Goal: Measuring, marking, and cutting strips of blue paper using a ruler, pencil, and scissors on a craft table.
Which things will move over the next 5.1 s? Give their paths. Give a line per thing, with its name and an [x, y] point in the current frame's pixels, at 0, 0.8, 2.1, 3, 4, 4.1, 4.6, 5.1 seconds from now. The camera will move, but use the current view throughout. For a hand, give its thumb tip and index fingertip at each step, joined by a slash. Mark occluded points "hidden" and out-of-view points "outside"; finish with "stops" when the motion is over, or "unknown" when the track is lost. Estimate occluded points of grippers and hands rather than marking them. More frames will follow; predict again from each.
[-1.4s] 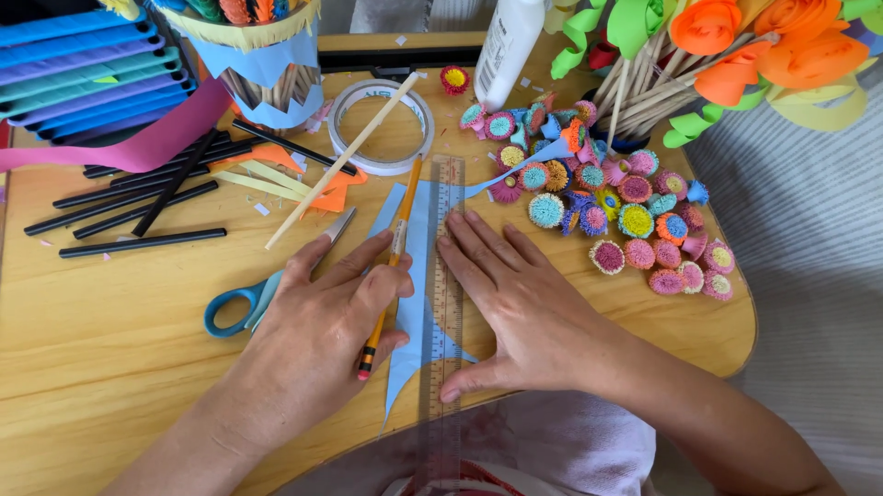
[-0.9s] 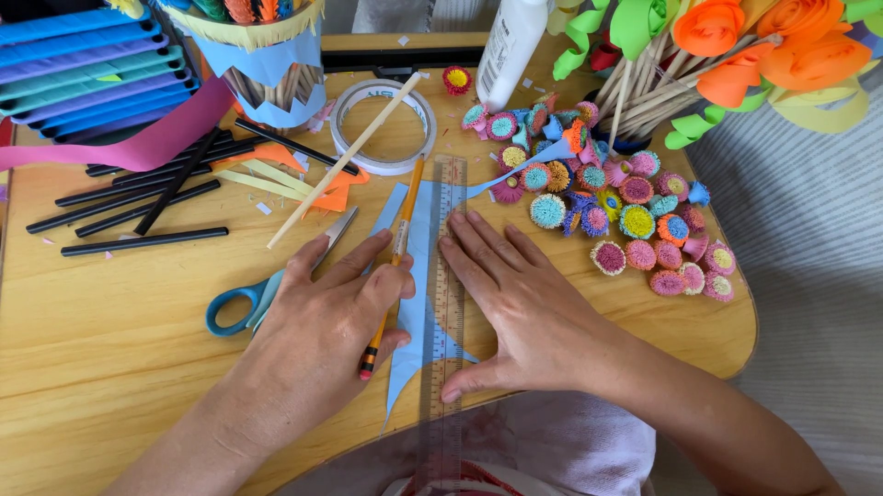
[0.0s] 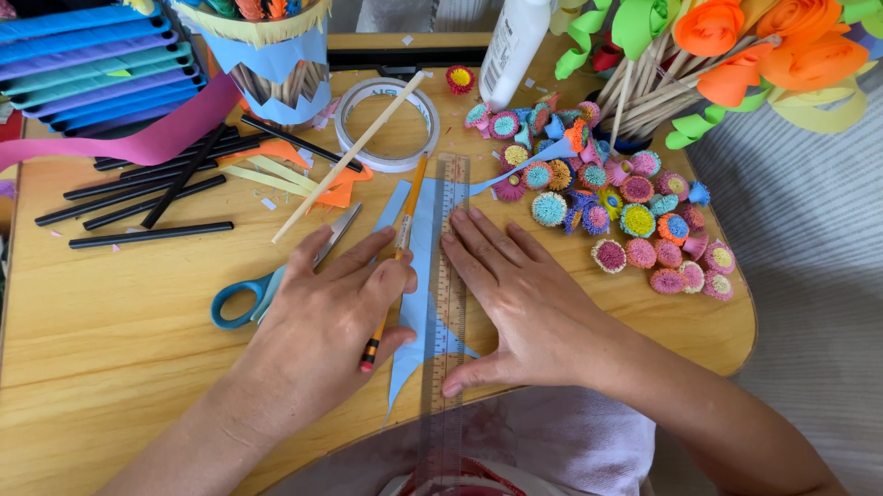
yellow pencil: [400, 254] [379, 255] [278, 392] [205, 229] stops
irregular blue paper piece: [419, 292] [417, 294] [417, 294] [417, 294] [386, 274] [367, 168] [414, 271] [465, 234]
narrow blue paper strip: [386, 218] [386, 218] [386, 218] [386, 218] [347, 332] [341, 309] stops
left hand: [410, 334]/[400, 295] [384, 271]/[390, 256] [191, 482]/[253, 455] [277, 356]/[240, 315] [342, 195]/[356, 175] [332, 166]/[340, 132] [403, 186]/[366, 189] [276, 334]/[250, 310]
right hand: [443, 402]/[441, 236] [444, 403]/[443, 236] [448, 392]/[446, 231] [461, 325]/[449, 273] [455, 352]/[437, 286] [450, 342]/[431, 276] [453, 254]/[475, 235] [467, 243]/[476, 185]

